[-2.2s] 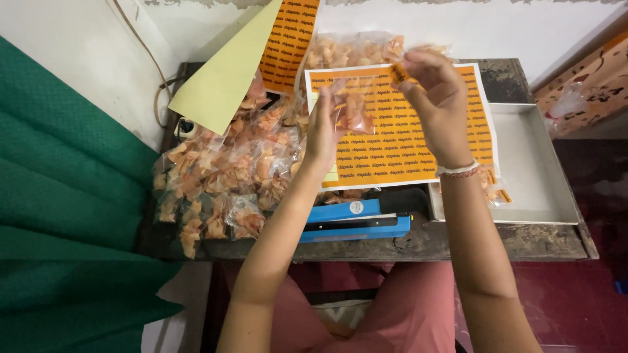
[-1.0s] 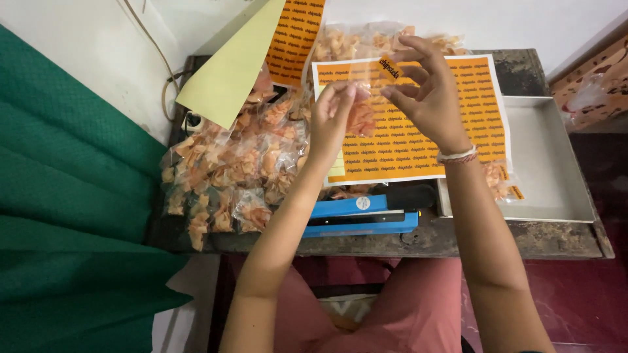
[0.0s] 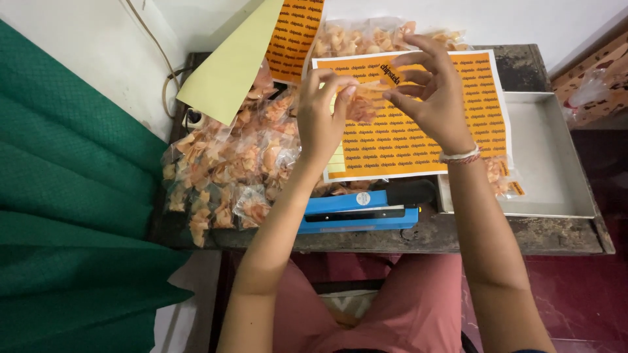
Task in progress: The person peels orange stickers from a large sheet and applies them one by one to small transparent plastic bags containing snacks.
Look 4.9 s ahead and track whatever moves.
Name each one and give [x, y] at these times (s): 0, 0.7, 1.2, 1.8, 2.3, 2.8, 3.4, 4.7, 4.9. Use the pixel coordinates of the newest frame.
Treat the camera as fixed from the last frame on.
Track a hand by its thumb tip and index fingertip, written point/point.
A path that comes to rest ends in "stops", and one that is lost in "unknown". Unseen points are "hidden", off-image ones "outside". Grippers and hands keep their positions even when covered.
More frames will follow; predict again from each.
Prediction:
small clear snack bag: [362, 102] [356, 114] [362, 102] stops
small orange sticker: [390, 73] [382, 82] [374, 82] [386, 78] [384, 90] [364, 105] [368, 104] [364, 112] [364, 112]
left hand: [351, 85]/[353, 84] [349, 89]/[344, 70] [379, 113]/[359, 92] [352, 103]/[345, 81] [345, 102]/[342, 78] [348, 102]/[347, 80] [350, 104]/[349, 79] stops
right hand: [383, 93]/[406, 40] [373, 93]/[393, 47] [363, 88]/[388, 55] [389, 81]/[397, 57] [385, 93]/[399, 55] [369, 110]/[367, 86] [373, 105]/[370, 85] [364, 111]/[369, 93] [364, 111]/[373, 92]

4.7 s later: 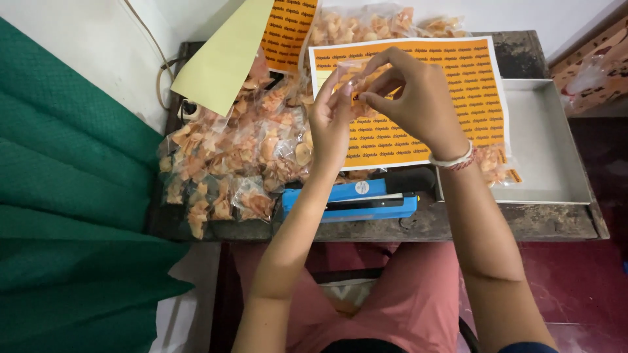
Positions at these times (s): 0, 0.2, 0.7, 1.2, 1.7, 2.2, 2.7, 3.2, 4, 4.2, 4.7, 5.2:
small clear snack bag: [357, 92] [358, 93] [360, 92] [361, 90] [369, 90] [369, 92] [364, 92] [366, 91] [366, 96] [368, 98] [492, 114] [515, 155]
small orange sticker: [361, 98] [362, 99] [363, 101] [365, 98] [369, 99] [369, 99] [366, 96] [369, 96] [369, 102] [370, 105] [498, 106] hidden
left hand: [348, 89]/[348, 65] [351, 90]/[348, 65] [350, 90]/[348, 66] [355, 94]/[345, 66] [357, 94]/[348, 62] [357, 96]/[346, 65] [349, 92]/[342, 64] [371, 99]/[340, 59] [360, 101]/[343, 70] [358, 106]/[345, 74] [315, 121]/[311, 107] [326, 92]/[319, 81]
right hand: [362, 98]/[366, 78] [362, 98]/[371, 77] [363, 93]/[368, 73] [363, 97]/[378, 76] [367, 98]/[398, 65] [368, 97]/[375, 88] [378, 90]/[377, 85] [384, 89]/[380, 83] [376, 94]/[379, 88] [380, 96]/[381, 90] [507, 110]/[506, 109] [525, 157]/[546, 165]

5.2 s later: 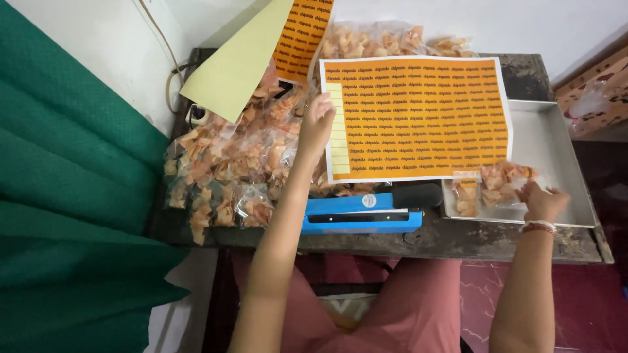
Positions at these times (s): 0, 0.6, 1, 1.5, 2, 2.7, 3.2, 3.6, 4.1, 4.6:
small clear snack bag: [519, 176] [511, 164] stops
left hand: [337, 106]/[330, 94] [329, 81]/[324, 70] [333, 77]/[331, 74] [331, 77]/[328, 74] [334, 77]/[333, 77] [336, 77]/[337, 78] [337, 79]/[334, 78] stops
right hand: [529, 178]/[550, 187] [468, 119]/[478, 110] [347, 77]/[342, 71] [335, 78]/[333, 72] [338, 81]/[338, 73] [341, 78]/[342, 73] [341, 77]/[340, 72] [338, 80]/[336, 74] [338, 79]/[337, 75] [339, 74]/[338, 72]

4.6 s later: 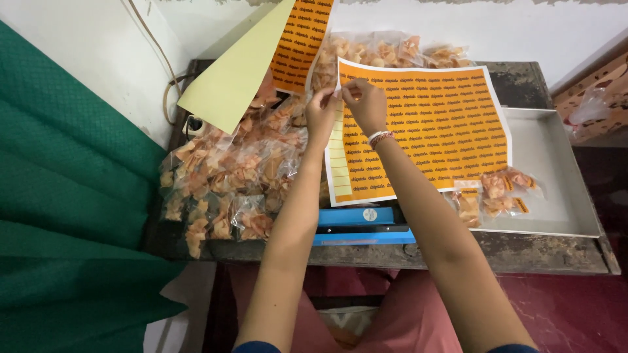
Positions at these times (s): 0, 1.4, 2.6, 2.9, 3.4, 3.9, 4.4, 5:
small orange sticker: hidden [346, 83] [345, 85] [348, 82] [349, 83] [350, 86] [352, 117] [385, 205]
left hand: [338, 91]/[339, 88] [330, 90]/[330, 83] [330, 91]/[330, 85] [328, 92]/[328, 87] [326, 95]/[327, 90] [313, 90]/[304, 80] [248, 134]/[244, 133] [250, 160]/[246, 143]
right hand: [344, 89]/[342, 87] [344, 87]/[346, 86] [348, 80]/[341, 77] [350, 82]/[346, 79] [352, 83]/[349, 81] [352, 84]/[351, 82] [353, 122]/[345, 122] [387, 199]/[384, 193]

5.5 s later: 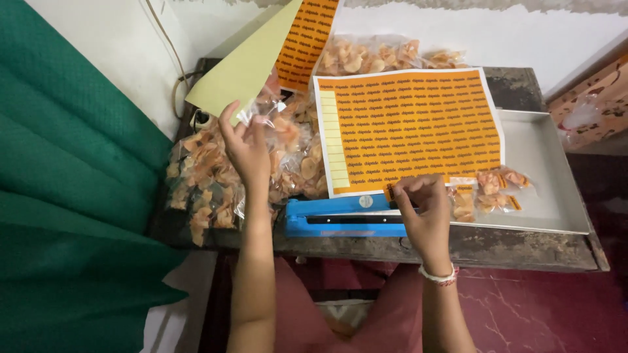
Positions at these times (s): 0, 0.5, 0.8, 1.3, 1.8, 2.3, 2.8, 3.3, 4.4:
small clear snack bag: [277, 126] [351, 150] [360, 159] [374, 148] [349, 145] [360, 155] [360, 148] [361, 142] [356, 141]
small orange sticker: [391, 192] [402, 150] [391, 130] [398, 128] [422, 115] [385, 114] [392, 115] [408, 109] [362, 131]
left hand: [256, 118]/[234, 101] [336, 130]/[306, 105] [361, 138]/[338, 107] [389, 156]/[378, 131] [342, 131]/[336, 113] [345, 131]/[356, 127] [354, 134]/[347, 113] [353, 134]/[353, 120] [349, 133]/[351, 120]
right hand: [396, 189]/[406, 191] [401, 163]/[399, 156] [379, 146]/[378, 142] [384, 137]/[382, 143] [411, 125]/[406, 122] [381, 116]/[375, 123] [378, 128]/[378, 129] [402, 119]/[421, 104] [369, 139]/[368, 110]

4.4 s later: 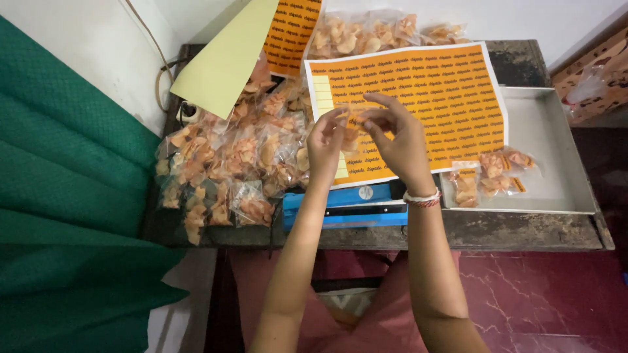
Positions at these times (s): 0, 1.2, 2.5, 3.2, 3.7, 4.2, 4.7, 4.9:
small clear snack bag: [352, 129] [354, 128] [352, 127] [349, 128] [353, 130] [452, 103] [523, 165] [513, 167]
small orange sticker: [358, 119] [355, 126] [350, 124] [347, 124] [351, 129] [455, 99] [538, 162] hidden
left hand: [344, 121]/[346, 107] [345, 122]/[348, 105] [339, 120]/[338, 107] [331, 121]/[332, 105] [345, 125]/[339, 104] [331, 118]/[333, 92] [306, 72]/[293, 71] [315, 74]/[317, 79]
right hand: [366, 127]/[363, 95] [355, 125]/[371, 84] [349, 124]/[370, 104] [358, 120]/[359, 123] [355, 127]/[364, 126] [462, 109]/[463, 113] [545, 170]/[537, 169] [525, 183]/[521, 178]

